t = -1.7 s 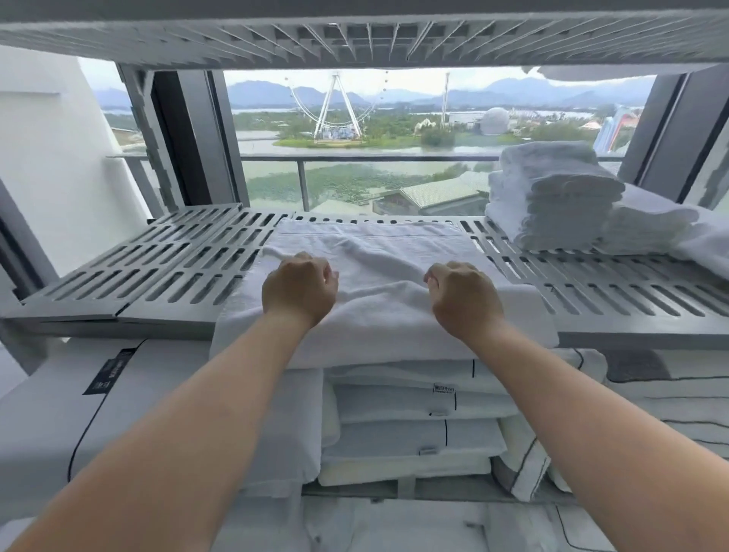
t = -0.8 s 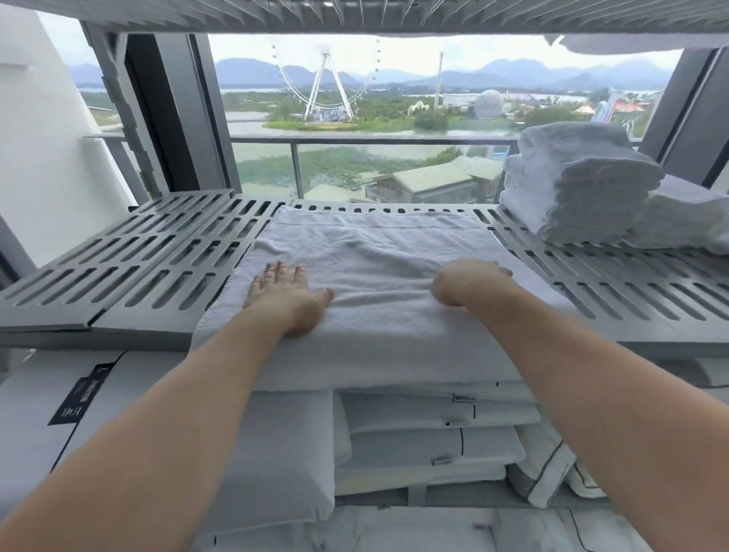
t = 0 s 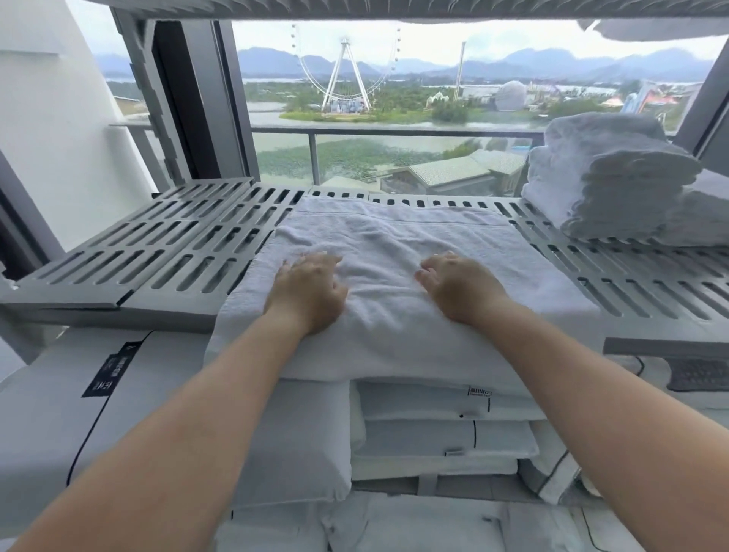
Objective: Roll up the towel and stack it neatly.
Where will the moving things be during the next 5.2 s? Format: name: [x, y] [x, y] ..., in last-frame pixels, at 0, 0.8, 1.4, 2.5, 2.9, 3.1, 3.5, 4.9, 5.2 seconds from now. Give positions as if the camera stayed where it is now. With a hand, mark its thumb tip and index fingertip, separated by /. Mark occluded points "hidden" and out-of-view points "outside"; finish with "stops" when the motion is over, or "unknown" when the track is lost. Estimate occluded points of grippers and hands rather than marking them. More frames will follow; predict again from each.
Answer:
white towel: [393, 287] [394, 300] [399, 291] [402, 249] [404, 250] [404, 250] [407, 249] [390, 269] [396, 255]
left hand: [336, 282]/[338, 257] [369, 392]/[371, 310] [359, 328]/[363, 320] [319, 232]/[325, 241] [320, 232]/[323, 238] [352, 227]/[354, 229] [378, 222]/[373, 227] [399, 232]/[395, 216] [384, 223]/[369, 187]
right hand: [420, 271]/[425, 271] [449, 374]/[425, 308] [442, 369]/[431, 339] [496, 234]/[489, 237] [508, 226]/[503, 238] [453, 232]/[462, 243] [450, 223]/[468, 232] [438, 211]/[440, 208] [446, 190]/[445, 181]

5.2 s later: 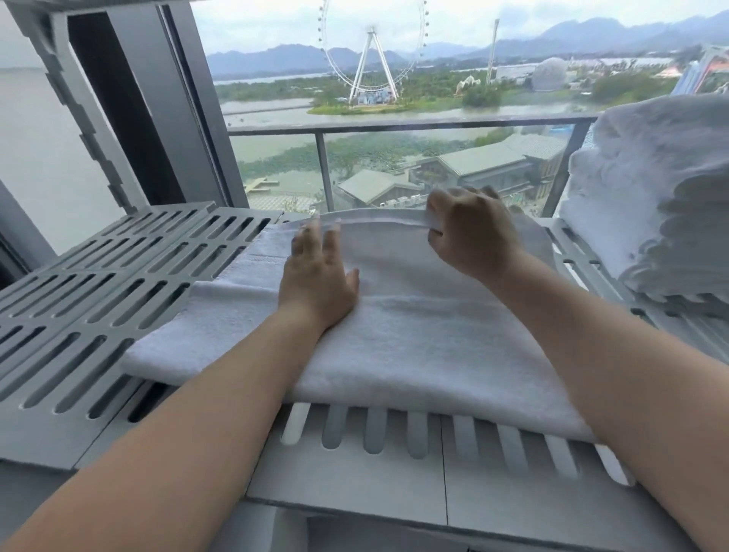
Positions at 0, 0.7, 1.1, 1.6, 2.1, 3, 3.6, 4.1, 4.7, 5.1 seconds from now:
white towel: [370, 319] [379, 339] [364, 351] [359, 361] [383, 339] [364, 340] [354, 341] [359, 335] [335, 325] [232, 349]
left hand: [354, 272]/[334, 223] [234, 292]/[269, 274] [186, 320]/[226, 309] [241, 324]/[287, 336] [381, 331]/[371, 293] [487, 362]/[467, 306] [485, 357]/[464, 302] [496, 325]/[482, 285] [234, 290]/[242, 318] [127, 266]/[194, 285]
right hand: [440, 226]/[439, 212] [544, 333]/[526, 321] [582, 360]/[548, 332] [519, 358]/[545, 401] [411, 336]/[419, 298] [540, 330]/[579, 332] [533, 330]/[548, 325] [484, 239]/[512, 209] [279, 221]/[292, 214] [199, 291]/[197, 290]

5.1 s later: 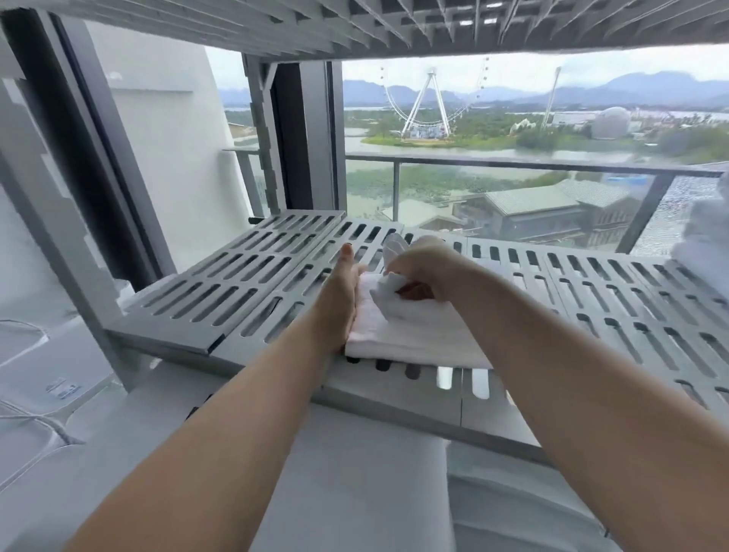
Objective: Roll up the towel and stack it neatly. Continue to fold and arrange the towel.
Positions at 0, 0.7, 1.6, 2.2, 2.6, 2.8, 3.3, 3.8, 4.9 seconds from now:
white towel: [410, 324] [453, 311] [454, 318] [541, 326] [641, 327] outside outside outside outside
left hand: [351, 248]/[367, 273] [393, 253]/[403, 258] [408, 289]/[418, 259] [501, 331]/[500, 290] [611, 346]/[601, 281] outside outside outside outside
right hand: [393, 275]/[398, 273] [369, 306]/[374, 317] [436, 288]/[448, 324] [563, 355]/[563, 316] [715, 380]/[708, 311] outside outside outside outside

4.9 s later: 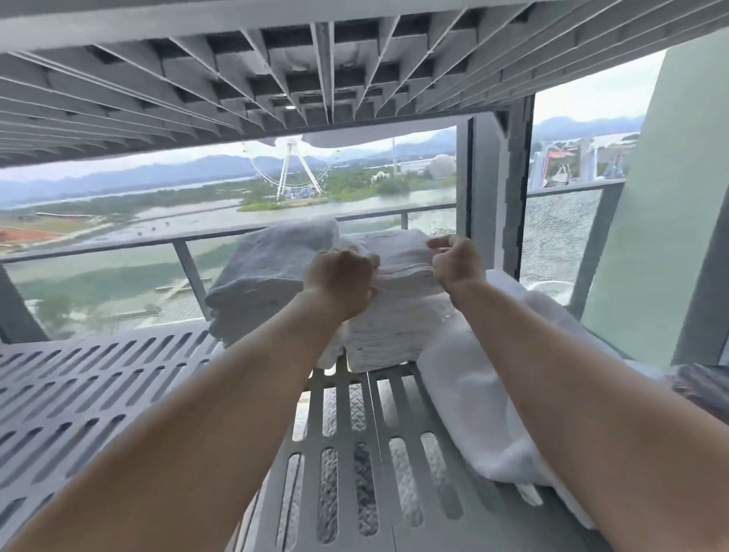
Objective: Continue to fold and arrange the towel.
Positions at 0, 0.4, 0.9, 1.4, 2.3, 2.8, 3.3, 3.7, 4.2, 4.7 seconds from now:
white towel: [393, 256] [390, 257] [375, 255] stops
white towel: [487, 393] [487, 393] [536, 425] [556, 449] outside outside outside outside outside outside
left hand: [373, 286]/[369, 261] [367, 295]/[365, 274] [496, 356]/[479, 355] [481, 366]/[477, 372] [14, 494]/[34, 489] outside outside outside outside outside
right hand: [446, 262]/[427, 247] [437, 274]/[433, 267] [499, 329]/[530, 318] [499, 339]/[524, 331] [242, 348]/[249, 350] [92, 357]/[80, 350] [67, 360]/[120, 372] [89, 420]/[98, 406] [102, 408]/[128, 413] [98, 412]/[83, 414]

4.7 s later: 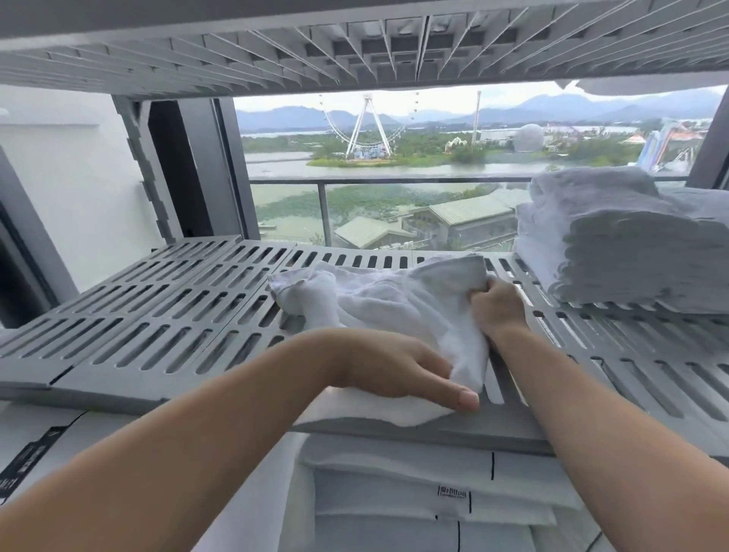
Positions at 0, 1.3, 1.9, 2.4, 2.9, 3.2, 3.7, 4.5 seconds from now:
white towel: [387, 324] [389, 351] [372, 331] [359, 331] [353, 331] [357, 335] [337, 363] [371, 334]
left hand: [474, 396]/[435, 401] [317, 264]/[315, 258] [276, 267]/[277, 267] [321, 295]/[322, 296] [312, 302]/[312, 304] [300, 311]/[293, 318] [363, 291]/[370, 291] [314, 306]/[316, 302]
right hand: [479, 299]/[471, 299] [410, 313]/[413, 304] [473, 304]/[460, 277] [468, 309]/[478, 292] [370, 352]/[367, 345] [408, 325]/[408, 326] [356, 327]/[360, 327] [408, 260]/[405, 262]

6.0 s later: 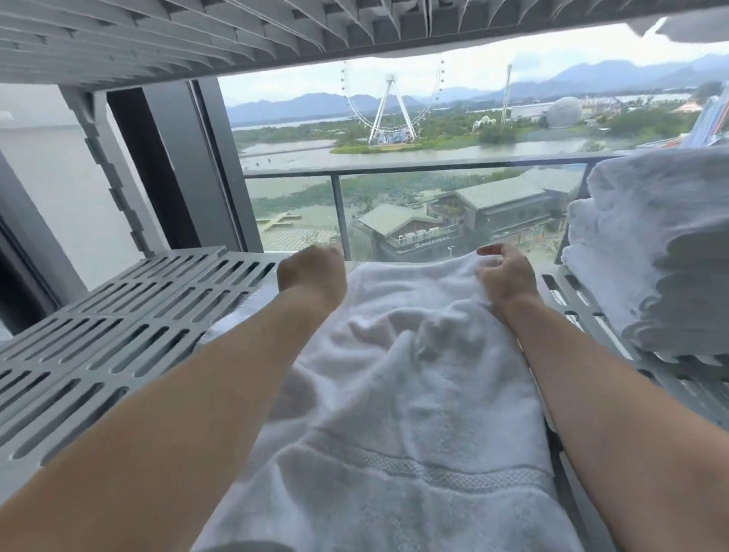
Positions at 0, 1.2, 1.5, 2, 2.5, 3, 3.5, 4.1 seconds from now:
white towel: [387, 398] [367, 408] [350, 412] [338, 408] [319, 430] [350, 449] [374, 466] [341, 457]
left hand: [320, 271]/[325, 265] [420, 316]/[400, 291] [432, 359]/[434, 342] [432, 363]/[421, 375] [529, 431]/[499, 470] [539, 471]/[536, 513] [562, 544]/[530, 532] [307, 473]/[314, 450]
right hand: [489, 266]/[479, 254] [490, 282]/[495, 255] [508, 306]/[506, 286] [548, 398]/[541, 397] [534, 432]/[574, 481] [556, 381]/[542, 406] [615, 477]/[625, 476] [336, 497]/[337, 484]

